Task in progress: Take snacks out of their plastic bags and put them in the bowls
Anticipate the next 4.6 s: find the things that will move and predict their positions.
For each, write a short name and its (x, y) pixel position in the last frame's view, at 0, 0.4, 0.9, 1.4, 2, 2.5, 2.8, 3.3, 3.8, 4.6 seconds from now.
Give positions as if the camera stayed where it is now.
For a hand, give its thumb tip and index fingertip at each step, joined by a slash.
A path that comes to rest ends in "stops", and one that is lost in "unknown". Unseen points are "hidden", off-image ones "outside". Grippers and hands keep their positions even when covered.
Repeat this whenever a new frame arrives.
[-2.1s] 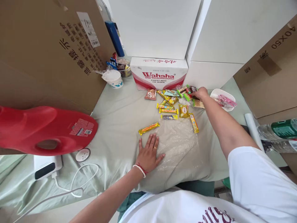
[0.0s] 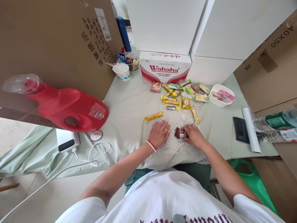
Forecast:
dark brown snack packet: (181, 133) (187, 135) (178, 130) (178, 133) (179, 132) (182, 130) (182, 130) (182, 130) (182, 130) (178, 126)
clear plastic bag: (176, 140) (176, 140) (176, 140) (176, 140) (176, 140) (176, 140) (177, 137) (175, 130) (178, 131) (176, 126)
left hand: (168, 132)/(169, 126) (167, 136)/(165, 123) (167, 136)/(165, 123) (168, 136)/(166, 123) (167, 136)/(166, 123) (160, 133)/(165, 125) (161, 132)/(167, 130) (156, 125)/(158, 124) (160, 131)/(161, 126) (160, 127)/(160, 124)
right hand: (185, 137)/(182, 130) (189, 139)/(187, 133) (178, 134)/(177, 126) (181, 135)/(178, 128) (179, 134)/(178, 127) (192, 149)/(189, 148) (193, 137)/(190, 138) (190, 147)/(185, 147) (186, 127)/(182, 126) (184, 131)/(183, 130)

